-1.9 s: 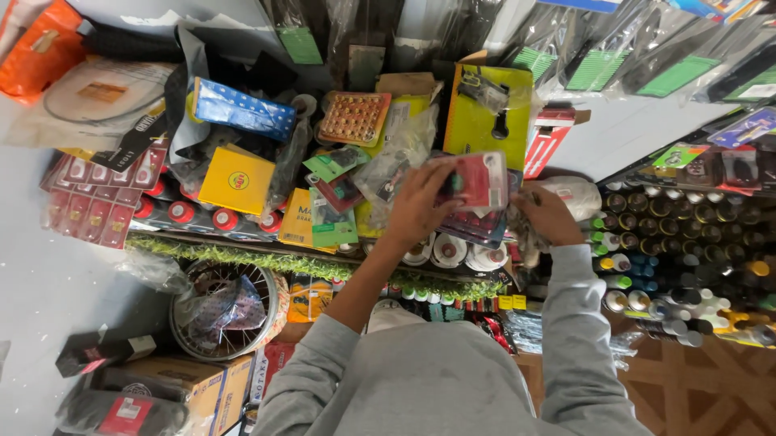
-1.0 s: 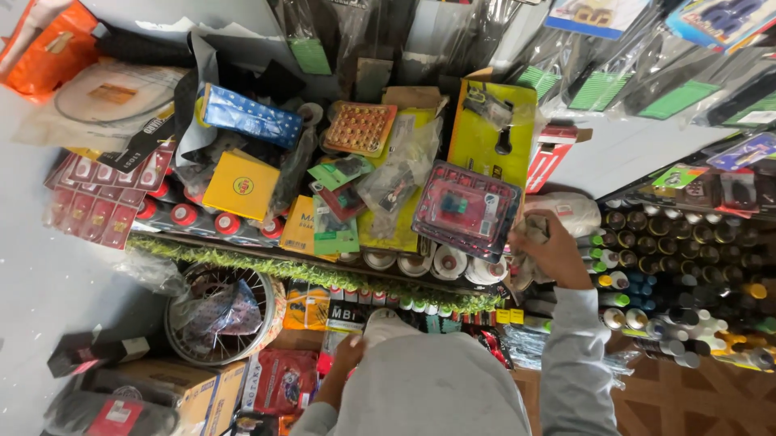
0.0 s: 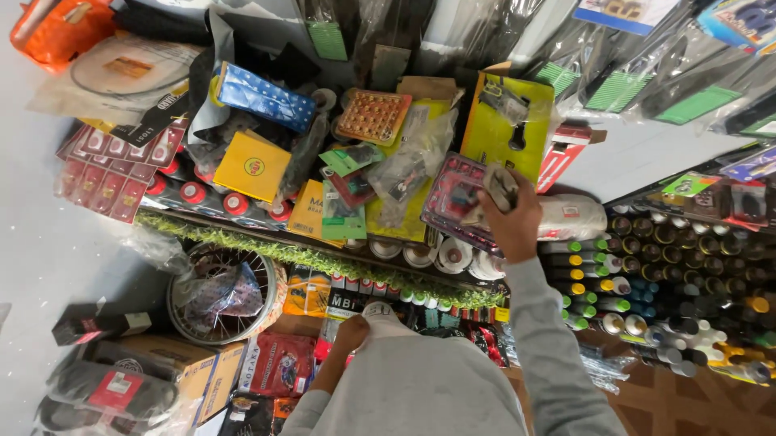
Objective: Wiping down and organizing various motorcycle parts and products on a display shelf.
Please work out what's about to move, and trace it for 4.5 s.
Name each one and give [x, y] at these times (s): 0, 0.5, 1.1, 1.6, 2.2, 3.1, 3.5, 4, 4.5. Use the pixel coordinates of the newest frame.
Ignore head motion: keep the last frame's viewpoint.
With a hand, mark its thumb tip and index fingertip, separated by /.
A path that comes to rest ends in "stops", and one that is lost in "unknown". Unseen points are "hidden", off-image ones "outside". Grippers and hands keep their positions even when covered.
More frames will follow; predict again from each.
gray-beige wiping rag: [497, 190] [473, 183] [443, 182] stops
left hand: [370, 322]/[369, 324] [359, 339]/[358, 340] [364, 330]/[362, 331] [339, 338]/[341, 340] [335, 336]/[336, 335] [337, 342]/[338, 341] [336, 343]/[337, 343] [337, 338]/[338, 337] [337, 336]/[338, 339]
right hand: [474, 193]/[505, 172] [463, 190]/[479, 169] [443, 194]/[454, 172] stops

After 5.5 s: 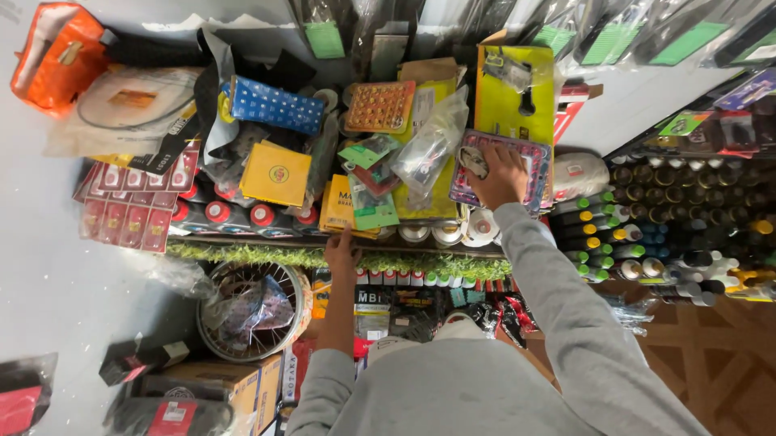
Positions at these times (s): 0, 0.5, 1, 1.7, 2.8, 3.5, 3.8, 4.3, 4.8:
gray-beige wiping rag: [473, 161] [473, 162] [472, 161] [473, 162] [474, 161] [517, 127] [508, 134] stops
left hand: [348, 224]/[344, 236] [350, 217]/[342, 233] [351, 220]/[351, 234] [348, 221]/[347, 234] [377, 310]/[375, 312] [364, 329]/[369, 330] [375, 305]/[368, 299] [375, 209]/[361, 188] [377, 213]/[363, 192]
right hand: [466, 172]/[480, 150] [467, 172]/[479, 150] [466, 170]/[479, 150] [467, 170]/[481, 151] [467, 168]/[480, 150] [507, 137]/[521, 124] [498, 141]/[513, 134] stops

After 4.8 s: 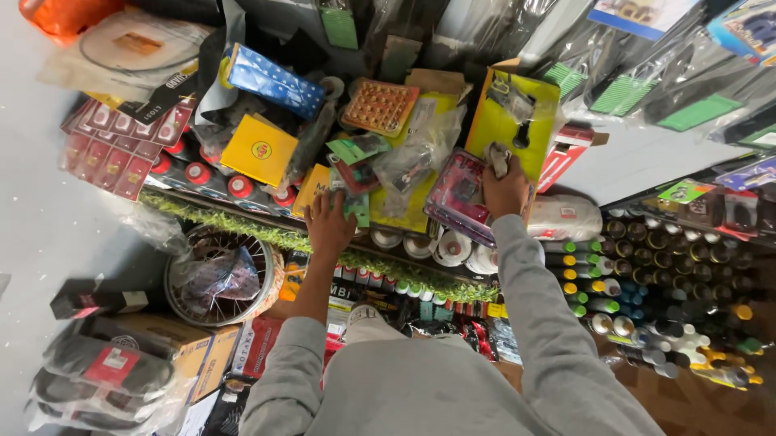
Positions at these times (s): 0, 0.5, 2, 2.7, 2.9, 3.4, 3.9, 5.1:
small red blister pack with black part: [468, 189] [468, 189] [468, 189] [468, 189] [468, 189] [468, 189] [460, 203] [418, 239]
gray-beige wiping rag: [498, 160] [496, 160] [504, 98] [495, 122] [492, 143] [461, 197] [476, 185] [474, 230]
left hand: [352, 217]/[341, 193] [350, 217]/[340, 193] [348, 218]/[338, 195] [347, 218]/[337, 194] [348, 218]/[338, 195] [349, 219]/[338, 193] [348, 218]/[337, 194] [380, 238]/[428, 231]
right hand: [486, 165]/[500, 166] [486, 165]/[499, 165] [489, 133]/[503, 102] [483, 132]/[492, 111] [475, 151]/[487, 126] [462, 220]/[461, 174] [465, 211]/[479, 176] [498, 218]/[487, 203]

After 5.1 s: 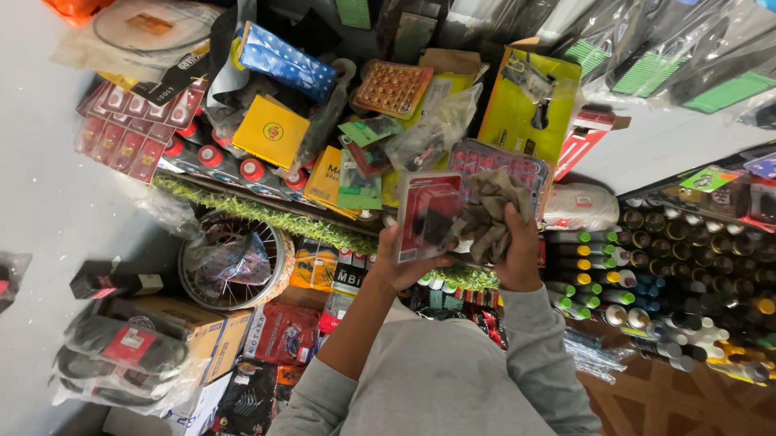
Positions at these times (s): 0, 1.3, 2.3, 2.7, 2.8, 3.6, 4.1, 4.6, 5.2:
small red blister pack with black part: [430, 218] [438, 236] [447, 231] [448, 242] [449, 242] [444, 231] [432, 215] stops
gray-beige wiping rag: [487, 212] [486, 250] [476, 223] [477, 230] [477, 228] [477, 234] [469, 211] [467, 220] [476, 227]
left hand: [392, 220]/[440, 215] [397, 213]/[456, 225] [427, 236]/[446, 221] [431, 242]/[445, 224] [430, 245]/[447, 228] [407, 240]/[442, 221] [397, 211]/[428, 200] [403, 218]/[418, 220] [405, 232]/[420, 212]
right hand: [512, 200]/[501, 184] [488, 213]/[478, 222] [475, 214]/[471, 196] [462, 219]/[464, 212] [468, 208]/[470, 209] [483, 202]/[483, 201] [460, 222]/[468, 201] [467, 222]/[464, 203] [474, 225]/[476, 204]

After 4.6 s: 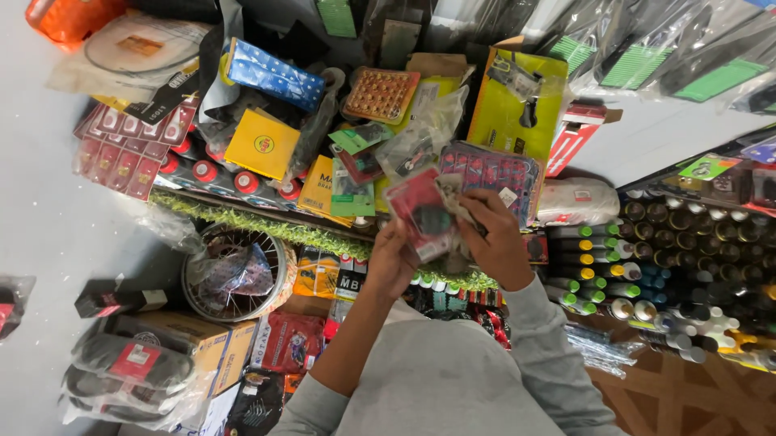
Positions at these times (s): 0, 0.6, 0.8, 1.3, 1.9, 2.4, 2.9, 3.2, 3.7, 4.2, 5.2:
small red blister pack with black part: [424, 216] [421, 213] [427, 237] [410, 222] [408, 216] [442, 225] [407, 225] [424, 250] [415, 239] [406, 252] [544, 64]
gray-beige wiping rag: [458, 218] [468, 225] [473, 225] [463, 236] [471, 234] [488, 243] [420, 250] [441, 227] [422, 229] [456, 234] [566, 106]
left hand: [396, 220]/[411, 220] [399, 233]/[413, 212] [381, 229]/[417, 230] [401, 224]/[407, 221] [397, 215]/[401, 213] [419, 226]/[407, 212] [389, 219]/[406, 215] [404, 222]/[421, 225] [402, 222]/[422, 215] [403, 235]/[406, 224] [367, 247]/[364, 228]
right hand: [458, 220]/[454, 202] [467, 223]/[468, 201] [472, 233]/[463, 210] [466, 249]/[455, 227] [479, 232]/[475, 210] [445, 246]/[454, 230] [407, 279]/[419, 250] [427, 238]/[433, 227] [421, 249]/[419, 232] [470, 229]/[454, 217] [582, 69]/[570, 75]

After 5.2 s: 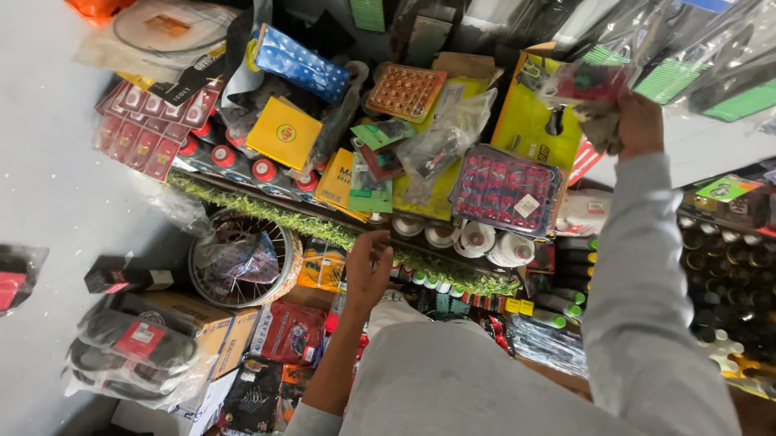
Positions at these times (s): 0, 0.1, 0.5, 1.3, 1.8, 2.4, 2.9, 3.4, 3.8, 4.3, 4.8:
small red blister pack with black part: [587, 81] [580, 73] [565, 92] stops
gray-beige wiping rag: [600, 125] [595, 115] [574, 124] [577, 248] [573, 244] [579, 243] [592, 197] [583, 186] [620, 202] [562, 221] [564, 243]
stack of clear blister trays of red bolts: [506, 190] [506, 190] [506, 190] [513, 201] [515, 198] [524, 194] [544, 148] [538, 132] stops
left hand: [390, 252]/[388, 233] [390, 257]/[389, 236] [404, 263]/[403, 245] [476, 225]/[458, 198] [479, 213]/[466, 193] [481, 203]/[472, 189] [506, 153]/[490, 141] [494, 167]/[488, 147] [399, 208]/[395, 194] [403, 183]/[389, 140] [399, 186]/[390, 145]
right hand: [621, 89]/[606, 94] [615, 76]/[604, 83] [584, 101]/[589, 96] [542, 224]/[566, 223] [544, 221]/[564, 226] [549, 215]/[561, 211] [567, 171]/[579, 179] [574, 155]/[591, 160] [625, 166]/[622, 177] [554, 187]/[554, 191] [551, 202]/[562, 209]

